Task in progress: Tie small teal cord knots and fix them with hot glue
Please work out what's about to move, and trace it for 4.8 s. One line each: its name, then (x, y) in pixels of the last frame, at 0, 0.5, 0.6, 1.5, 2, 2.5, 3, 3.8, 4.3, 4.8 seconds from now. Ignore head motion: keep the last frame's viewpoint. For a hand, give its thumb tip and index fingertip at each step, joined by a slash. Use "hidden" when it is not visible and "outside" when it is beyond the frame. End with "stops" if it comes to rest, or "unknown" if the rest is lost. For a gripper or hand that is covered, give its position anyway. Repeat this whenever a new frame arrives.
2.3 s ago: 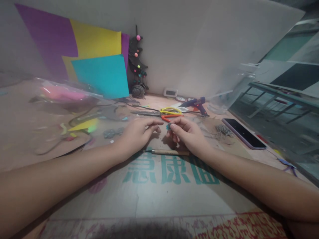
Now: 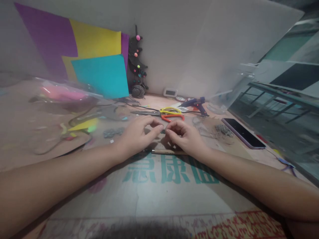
blue hot glue gun: (194, 104) (194, 104) (194, 104) (194, 104) (194, 104) (194, 104) (194, 104) (194, 104) (194, 103) (200, 98)
right hand: (165, 131)/(167, 132) (165, 132)/(167, 133) (165, 133)/(167, 134) (168, 124)/(168, 131) (165, 129)/(167, 131) (165, 130)/(166, 131) (168, 124)/(167, 129) (180, 112)/(181, 119) (202, 108)/(201, 104) (202, 106)/(203, 100)

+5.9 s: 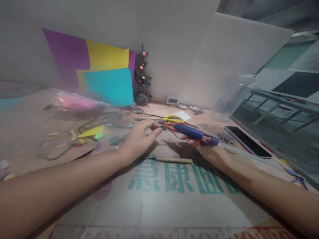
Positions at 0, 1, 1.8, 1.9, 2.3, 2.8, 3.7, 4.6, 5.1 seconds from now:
right hand: (187, 139)/(185, 139) (187, 143)/(190, 145) (185, 143)/(192, 145) stops

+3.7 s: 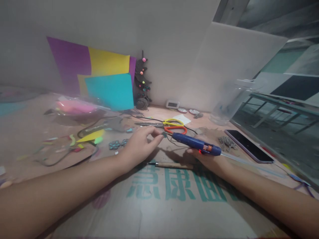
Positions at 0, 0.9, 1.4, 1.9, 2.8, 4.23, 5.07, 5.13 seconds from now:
blue hot glue gun: (195, 143) (195, 143) (195, 143) (195, 143) (194, 143) (196, 114) stops
right hand: (187, 146)/(193, 150) (187, 145)/(195, 148) (188, 146)/(194, 149) (187, 147)/(192, 149) (186, 147)/(192, 149) (199, 121)/(204, 117) (171, 140)/(171, 142) (171, 140)/(171, 142)

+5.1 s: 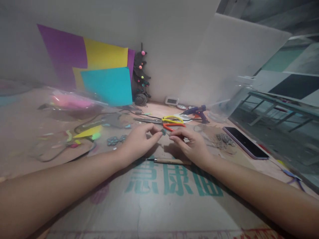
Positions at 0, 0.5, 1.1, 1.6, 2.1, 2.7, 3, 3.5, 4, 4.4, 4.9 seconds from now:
right hand: (170, 136)/(170, 138) (170, 137)/(170, 133) (167, 141)/(172, 131) (171, 135)/(170, 137) (168, 139)/(169, 131) (170, 137)/(171, 131) (172, 136)/(172, 138) (169, 139)/(169, 132) (166, 143)/(168, 132) (172, 135)/(169, 136) (168, 139)/(167, 139)

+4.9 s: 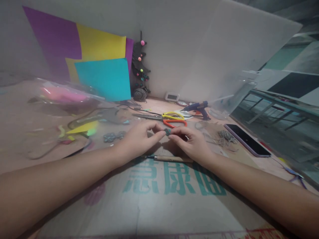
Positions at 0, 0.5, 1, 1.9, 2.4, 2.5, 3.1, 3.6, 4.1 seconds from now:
right hand: (169, 136)/(168, 136) (170, 135)/(168, 135) (172, 132)/(172, 127) (174, 130)/(171, 131) (172, 132)/(170, 130) (172, 132)/(171, 133) (172, 132)/(172, 136) (169, 135)/(169, 128) (171, 133)/(171, 135)

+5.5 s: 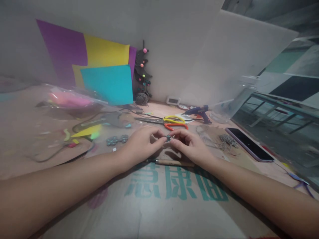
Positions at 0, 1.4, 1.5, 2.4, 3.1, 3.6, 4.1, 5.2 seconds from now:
right hand: (169, 141)/(167, 137) (174, 137)/(173, 129) (174, 137)/(173, 128) (173, 137)/(174, 140) (172, 136)/(174, 139) (169, 140)/(169, 141) (171, 137)/(173, 134) (173, 139)/(174, 140)

